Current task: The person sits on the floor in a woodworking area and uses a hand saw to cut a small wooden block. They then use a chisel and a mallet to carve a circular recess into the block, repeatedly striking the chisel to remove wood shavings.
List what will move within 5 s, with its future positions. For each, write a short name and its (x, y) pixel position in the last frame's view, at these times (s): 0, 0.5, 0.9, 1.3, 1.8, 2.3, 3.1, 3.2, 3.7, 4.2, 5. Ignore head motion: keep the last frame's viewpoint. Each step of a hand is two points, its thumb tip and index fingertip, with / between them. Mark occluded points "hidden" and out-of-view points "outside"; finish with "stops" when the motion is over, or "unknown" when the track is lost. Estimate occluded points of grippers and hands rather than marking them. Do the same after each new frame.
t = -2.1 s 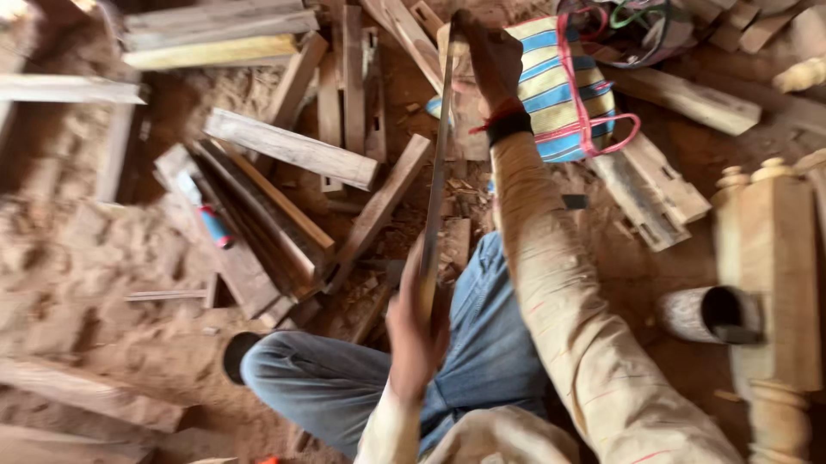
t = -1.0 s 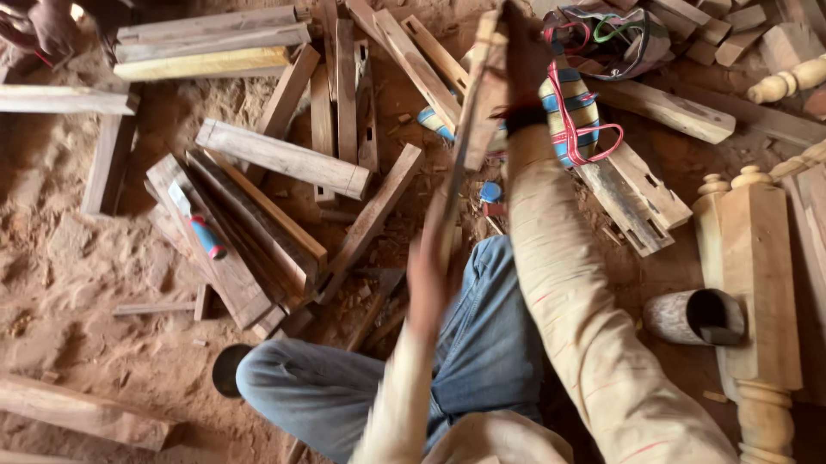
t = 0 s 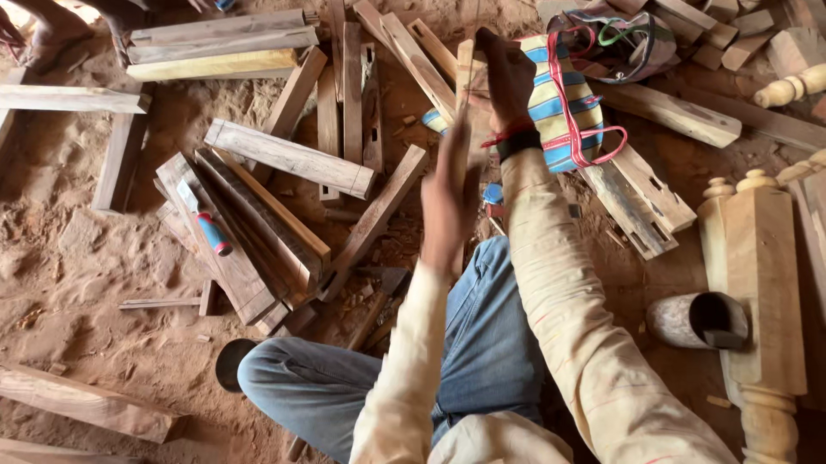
hand saw with wooden handle: (467, 90) (460, 143) (458, 208) (461, 97) (439, 230) (463, 160) (397, 174) (395, 169) (435, 226) (457, 208) (487, 289)
brown wooden beam with mortise slot: (475, 106) (476, 101) (478, 98) (476, 106) (472, 104) (478, 102) (433, 113) (430, 115) (466, 101) (479, 101) (498, 108)
left hand: (477, 158)/(453, 106) (462, 235)/(445, 187) (457, 321)/(436, 279) (472, 172)/(451, 121) (441, 366)/(413, 318) (459, 278)/(446, 230) (414, 293)/(385, 256) (408, 267)/(377, 231) (435, 366)/(408, 325) (454, 335)/(433, 284) (478, 442)/(450, 421)
right hand: (488, 41)/(481, 47) (495, 25)/(484, 37) (496, 21)/(490, 34) (491, 23)/(489, 36) (488, 29)/(481, 34) (496, 25)/(490, 35) (422, 60)/(429, 80) (408, 70)/(417, 86) (481, 24)/(475, 39) (504, 23)/(495, 46) (532, 52)/(556, 33)

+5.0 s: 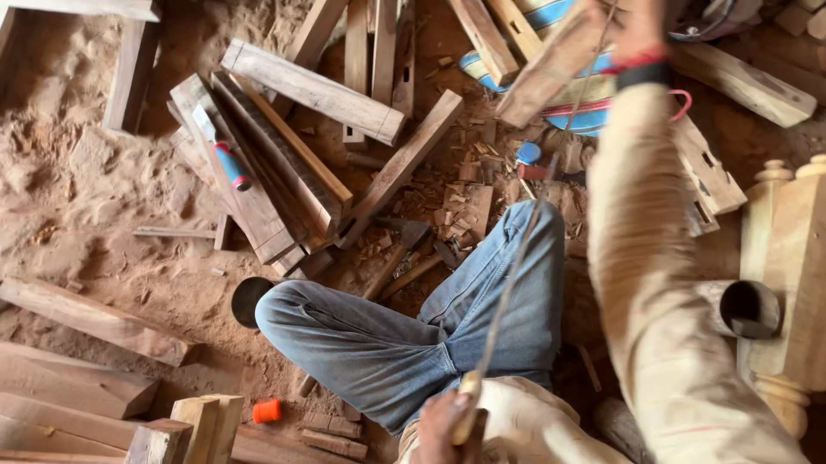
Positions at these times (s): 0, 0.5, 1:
hand saw with wooden handle: (519, 258) (348, 215) (355, 203)
brown wooden beam with mortise slot: (555, 62) (601, 92) (535, 77)
left hand: (489, 402)/(467, 381) (389, 330)/(358, 314) (388, 321)/(359, 298)
right hand: outside (613, 36)/(695, 44) (546, 102)/(557, 55)

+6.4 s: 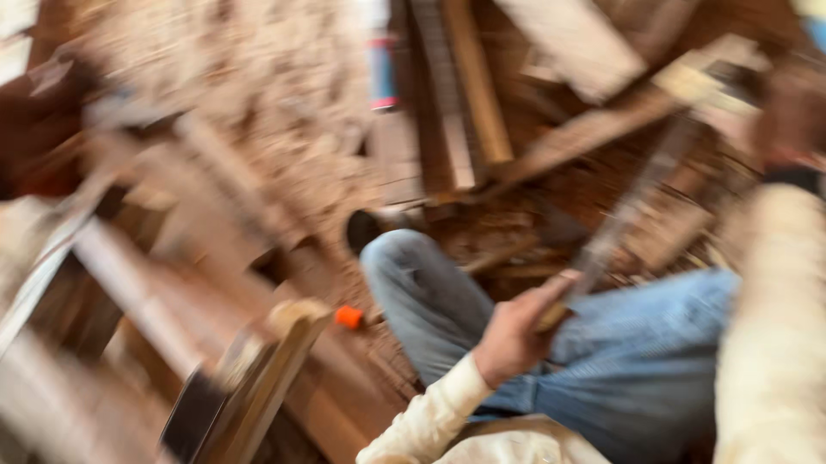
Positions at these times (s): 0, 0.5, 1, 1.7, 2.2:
hand saw with wooden handle: (636, 196) (645, 183) (683, 138) (668, 158) (737, 85)
brown wooden beam with mortise slot: (781, 110) outside outside outside outside
left hand: (571, 317)/(571, 274) (583, 290)/(590, 243) (619, 251)/(630, 196) (593, 268)/(602, 223) (666, 188)/(677, 133)
right hand: (801, 109)/(789, 80) (714, 93)/(763, 80) (740, 77)/(754, 72) (742, 88)/(756, 91) (731, 90)/(747, 88)

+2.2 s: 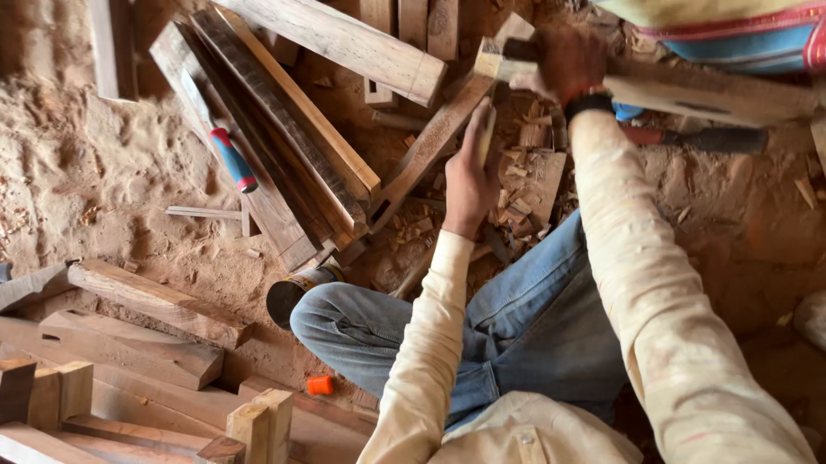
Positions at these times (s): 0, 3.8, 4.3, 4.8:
hand saw with wooden handle: (503, 58) (495, 102) (493, 150) (459, 139)
left hand: (501, 155)/(483, 111) (495, 203)/(479, 156) (483, 255)/(474, 213) (446, 239)/(443, 212)

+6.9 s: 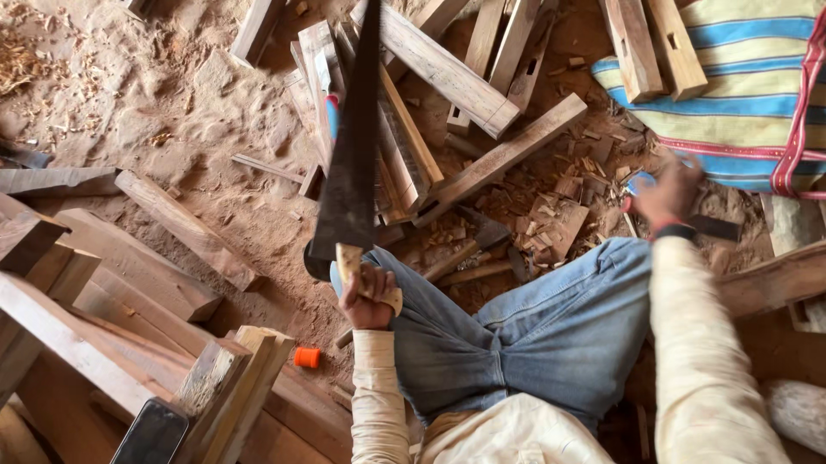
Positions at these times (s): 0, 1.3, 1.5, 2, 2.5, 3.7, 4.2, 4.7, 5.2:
hand saw with wooden handle: (354, 155) (392, 148) (397, 145) (400, 154) stops
left hand: (349, 272)/(357, 257) (380, 254)/(377, 238) (385, 245)/(373, 217) (390, 240)/(377, 210) stops
right hand: (635, 174)/(659, 149) (493, 222)/(497, 214) (486, 219)/(493, 207) (483, 226)/(493, 207) stops

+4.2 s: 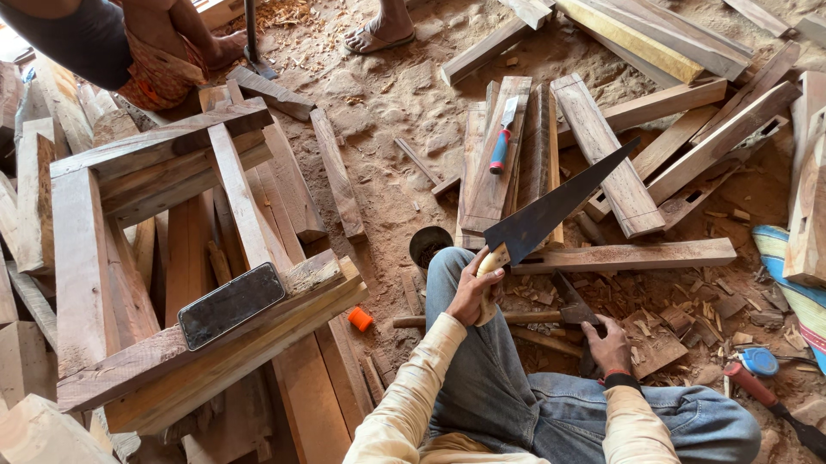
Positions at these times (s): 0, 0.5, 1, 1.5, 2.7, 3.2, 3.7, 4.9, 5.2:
pale wooden beam with pencil lines: (607, 155) (607, 155) (607, 155) (607, 155) (607, 155) (607, 155) (607, 155) (682, 313) (680, 322)
left hand: (502, 271)/(496, 241) (501, 273)/(496, 242) (501, 273)/(494, 244) (487, 281)/(484, 254) (476, 275)/(480, 252) (482, 279)/(486, 251) (479, 283)/(476, 270) (485, 282)/(486, 264) (485, 284)/(486, 263)
right hand: (577, 311)/(595, 301) (577, 312)/(595, 302) (576, 311)/(592, 300) (582, 324)/(596, 316) outside outside (734, 321)/(780, 313) (758, 447)/(777, 384) (750, 419)/(754, 387)

